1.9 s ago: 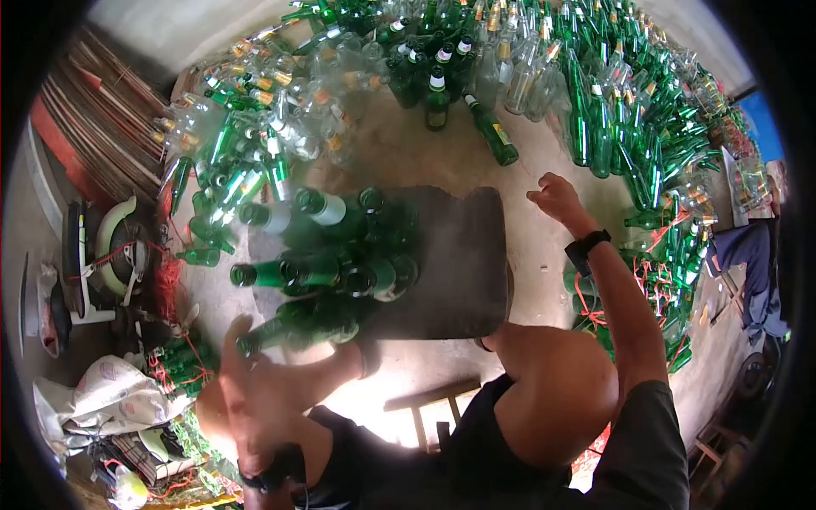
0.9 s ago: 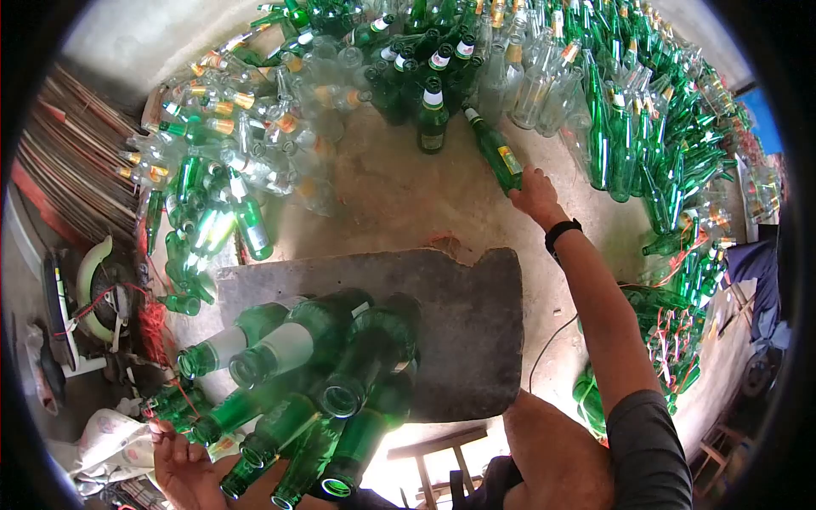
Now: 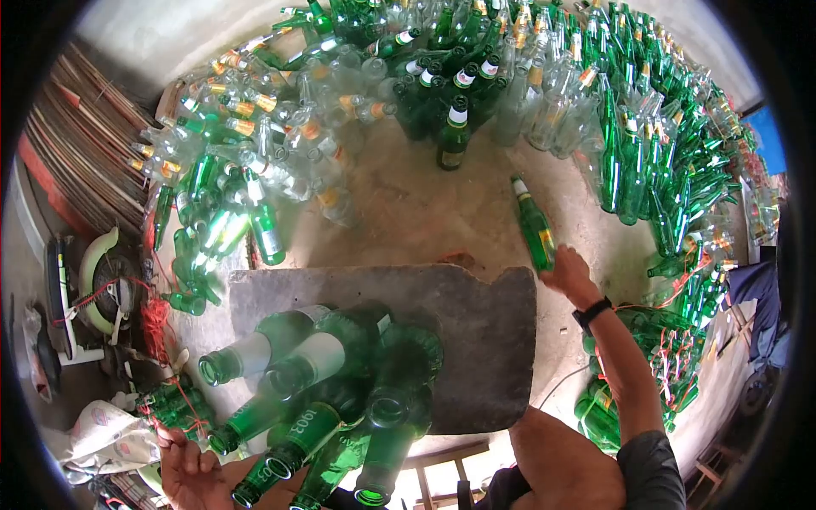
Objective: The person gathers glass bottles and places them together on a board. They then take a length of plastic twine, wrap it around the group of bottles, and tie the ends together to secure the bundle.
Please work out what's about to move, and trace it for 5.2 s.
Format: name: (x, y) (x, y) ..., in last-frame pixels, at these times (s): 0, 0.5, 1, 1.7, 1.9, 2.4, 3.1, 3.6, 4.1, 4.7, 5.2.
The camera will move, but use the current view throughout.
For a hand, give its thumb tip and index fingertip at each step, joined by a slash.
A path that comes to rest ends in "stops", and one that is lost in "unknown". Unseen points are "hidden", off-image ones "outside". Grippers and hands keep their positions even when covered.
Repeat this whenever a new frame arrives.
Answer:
green glass beer bottle with white neck label: (534, 229) (544, 261) (585, 294) (626, 465) outside outside outside outside (397, 464) (391, 463) (394, 470)
left hand: (172, 451)/(174, 433) (170, 449)/(171, 426) (169, 452)/(165, 432) (183, 460)/(173, 440) (185, 459)/(174, 438) (192, 466)/(178, 447) (197, 476)/(187, 458) (203, 477)/(192, 458) (231, 476)/(220, 457) (256, 472)/(250, 453) (255, 480)/(245, 459)
right hand: (546, 273)/(561, 256) (532, 267)/(552, 246) (573, 297)/(593, 278) (609, 453)/(647, 397) outside outside/(410, 493) (404, 486)/(387, 466) (408, 481)/(408, 458) (418, 448)/(427, 413) (411, 442)/(423, 402) (482, 425)/(483, 405)

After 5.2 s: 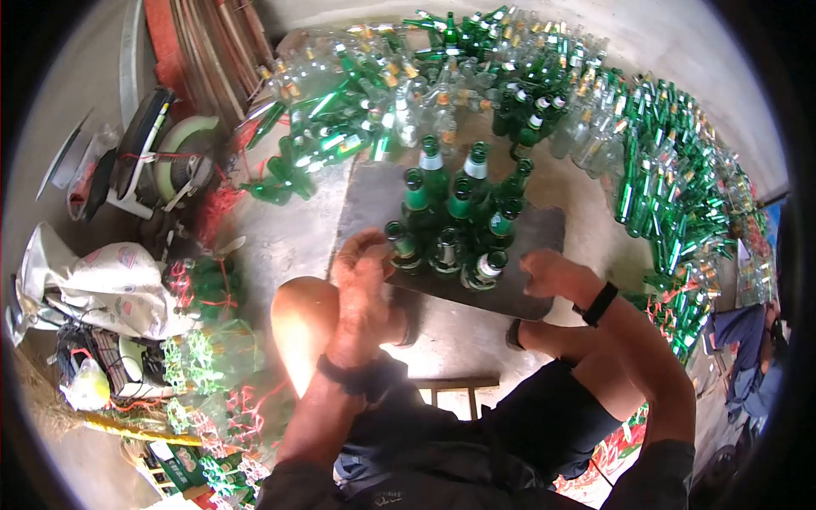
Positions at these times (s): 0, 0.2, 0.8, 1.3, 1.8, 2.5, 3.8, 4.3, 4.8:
green glass beer bottle with white neck label: (529, 133) (529, 133) (529, 133) (525, 133) (546, 161) (572, 238) (569, 246) stops
left hand: (384, 248)/(381, 232) (367, 249)/(359, 235) (343, 178)/(334, 169) (348, 174)/(342, 165) (352, 179)/(345, 174) (358, 179)/(358, 166) (348, 174)/(352, 166) (327, 172)/(333, 160) (317, 172)/(321, 164)
right hand: (528, 289)/(531, 274) (556, 256)/(557, 241) (551, 132)/(551, 115) (539, 124)/(537, 112) (564, 150)/(568, 144) (586, 224)/(591, 221) (558, 422)/(559, 422) (547, 452)/(548, 449) (541, 441)/(546, 434)

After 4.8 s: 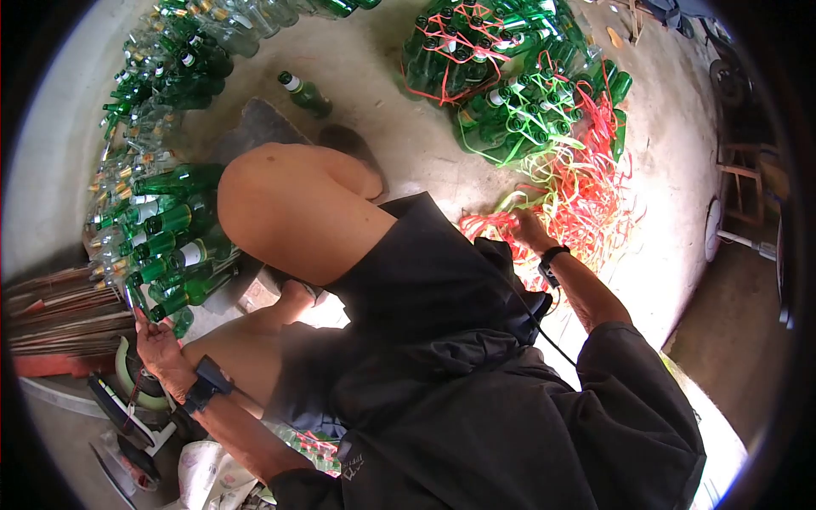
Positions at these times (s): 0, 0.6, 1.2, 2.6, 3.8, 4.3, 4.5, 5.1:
length of red plastic twine: hidden hidden (515, 222) (505, 201) (494, 181) (496, 183) (493, 184) (477, 183)
left hand: (140, 321)/(138, 313) (140, 321)/(138, 313) (141, 320)/(139, 314) (137, 331)/(136, 324) (468, 198)/(469, 155) (487, 197)/(494, 182) (484, 190)/(498, 193) (454, 172)/(470, 175)
right hand: (513, 228)/(511, 217) (515, 223)/(517, 212) (519, 209)/(516, 198) (518, 191)/(515, 191) (549, 181)/(541, 172) (524, 187)/(518, 177) (514, 187)/(507, 174) (542, 174)/(528, 175)

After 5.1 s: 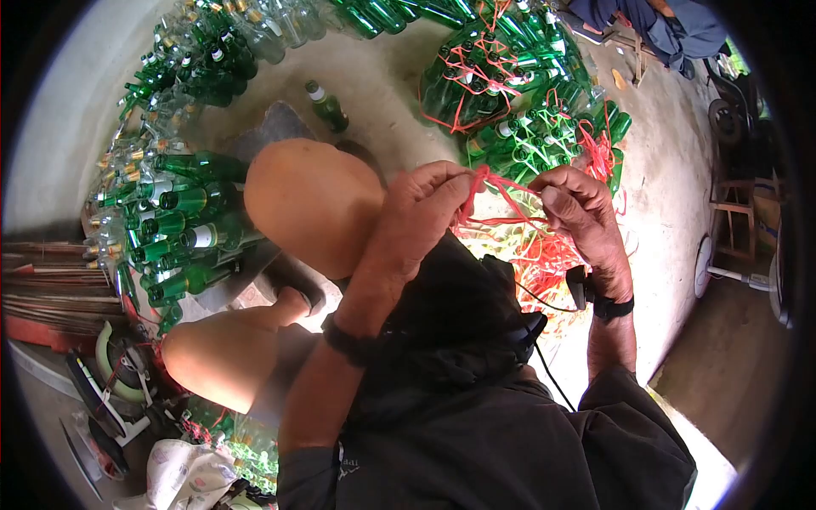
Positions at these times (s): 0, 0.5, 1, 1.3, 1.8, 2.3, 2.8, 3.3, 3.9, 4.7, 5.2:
length of red plastic twine: (491, 194) (473, 173) (442, 162) (447, 158) (446, 163) (448, 162) (451, 168) (457, 176) (458, 183) (459, 183) (472, 189)
left hand: (474, 181)/(486, 186) (430, 152)/(448, 155) (363, 124)/(387, 121) (368, 128)/(393, 125) (382, 140)/(407, 135) (424, 162)/(438, 151) (437, 175)/(444, 160) (440, 182)/(443, 175) (446, 181)/(448, 172) (449, 187)/(455, 170) (462, 188)/(464, 187)
right hand: (548, 190)/(535, 191) (572, 190)/(567, 188) (534, 214)/(535, 215) (563, 181)/(554, 185) (542, 194)/(537, 190) (508, 200)/(515, 185) (466, 203)/(471, 203) (508, 159)/(503, 187) (469, 202)/(463, 209) (485, 177)/(475, 211) (497, 161)/(492, 200)

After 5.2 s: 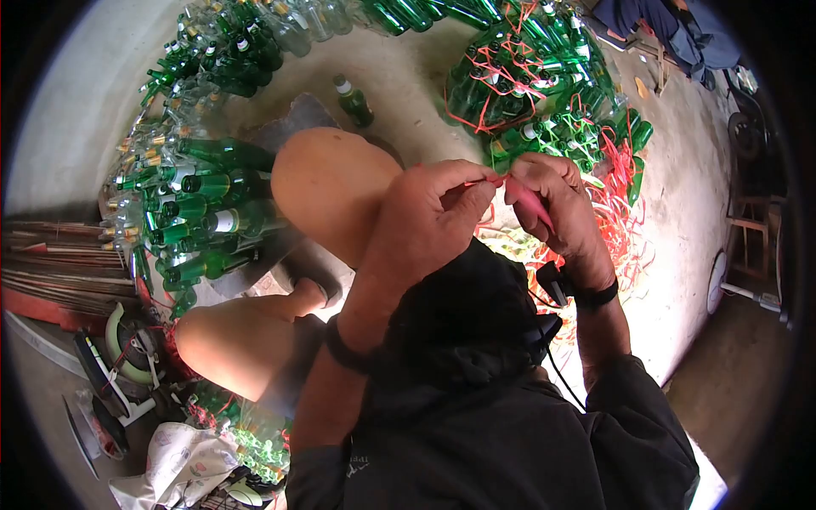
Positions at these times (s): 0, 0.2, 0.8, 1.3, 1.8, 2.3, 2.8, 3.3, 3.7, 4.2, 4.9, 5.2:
length of red plastic twine: (500, 186) (495, 185) (489, 178) (492, 179) (490, 181) (491, 181) (500, 187) (494, 196) (486, 193) (474, 187) (470, 181) (468, 180)
left hand: (491, 185)/(492, 184) (490, 181)/(488, 197) (489, 186)/(491, 197) (488, 192)/(491, 200) (484, 197)/(487, 202) (491, 220)/(489, 214) (486, 215)/(484, 209) (484, 218)/(486, 210) (483, 215)/(488, 206) (473, 198)/(479, 194) (462, 185)/(470, 181) (459, 188)/(468, 178)
right hand: (525, 161)/(519, 198) (522, 160)/(519, 196) (516, 149)/(519, 187) (542, 127)/(545, 162) (539, 127)/(532, 164) (525, 132)/(515, 162) (533, 136)/(505, 139) (565, 113)/(547, 120) (559, 100)/(543, 120) (578, 112)/(566, 141) (492, 186)/(477, 182) (486, 178)/(474, 162)

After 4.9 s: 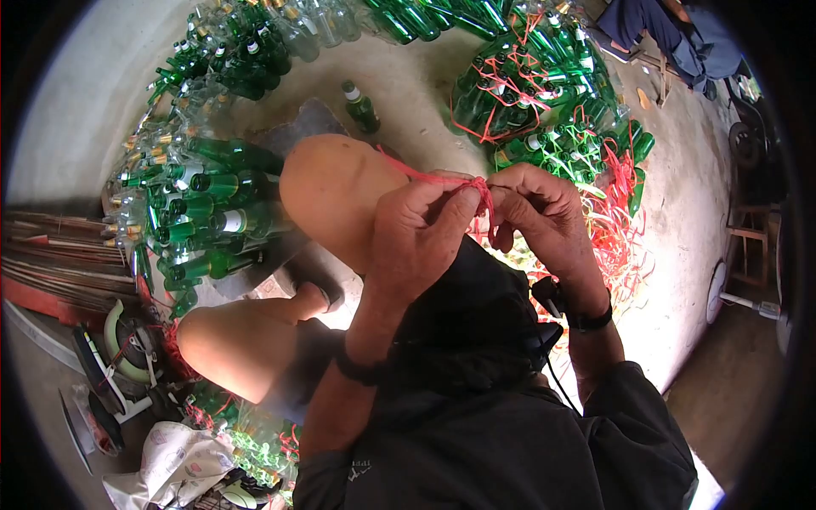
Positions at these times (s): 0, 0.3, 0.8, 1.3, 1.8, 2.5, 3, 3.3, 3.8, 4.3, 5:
length of red plastic twine: (479, 189) (477, 188) (480, 190) (482, 202) (478, 188) (471, 179) (471, 174) (473, 175) (470, 177) (470, 180) (478, 190)
right hand: (500, 194)/(486, 190) (494, 186)/(484, 171) (507, 181)/(503, 180) (513, 201)/(517, 200) (509, 161)/(516, 157) (486, 203)/(490, 204) (501, 187)/(506, 187) (504, 180)/(508, 165) (486, 193)/(488, 178) (489, 188)/(492, 181) (500, 188)/(500, 201)

